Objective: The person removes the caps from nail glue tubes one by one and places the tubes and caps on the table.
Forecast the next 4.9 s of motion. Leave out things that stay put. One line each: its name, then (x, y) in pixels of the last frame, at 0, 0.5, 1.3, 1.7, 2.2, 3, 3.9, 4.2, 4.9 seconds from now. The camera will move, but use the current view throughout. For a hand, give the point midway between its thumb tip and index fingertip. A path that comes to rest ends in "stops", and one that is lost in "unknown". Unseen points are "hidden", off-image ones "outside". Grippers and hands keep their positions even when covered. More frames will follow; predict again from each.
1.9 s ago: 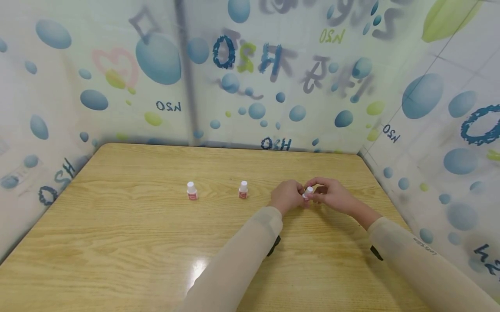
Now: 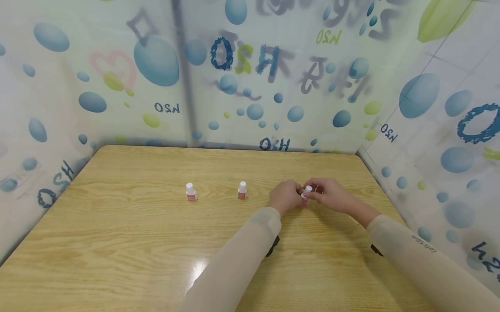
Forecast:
white nail glue cap with brush: (308, 189) (311, 187) (318, 186) (322, 184) (324, 186) (316, 199) stops
left hand: (301, 203) (301, 204) (301, 204) (302, 204) (302, 204) (301, 203) (302, 201) (300, 199) (240, 178)
right hand: (300, 193) (304, 189) (312, 187) (315, 186) (315, 185) (309, 199) (313, 200) (315, 184) (251, 170)

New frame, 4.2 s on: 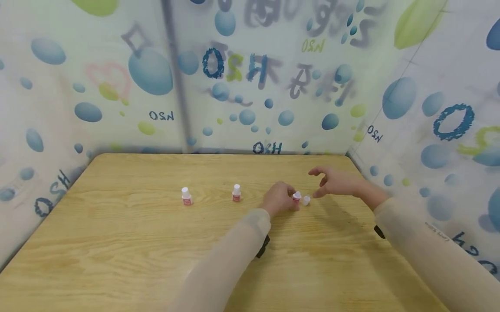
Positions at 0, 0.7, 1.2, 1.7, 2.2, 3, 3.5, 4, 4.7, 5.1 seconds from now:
left hand: (293, 199) (234, 180) (234, 198) stops
right hand: (305, 184) (244, 173) (228, 192) stops

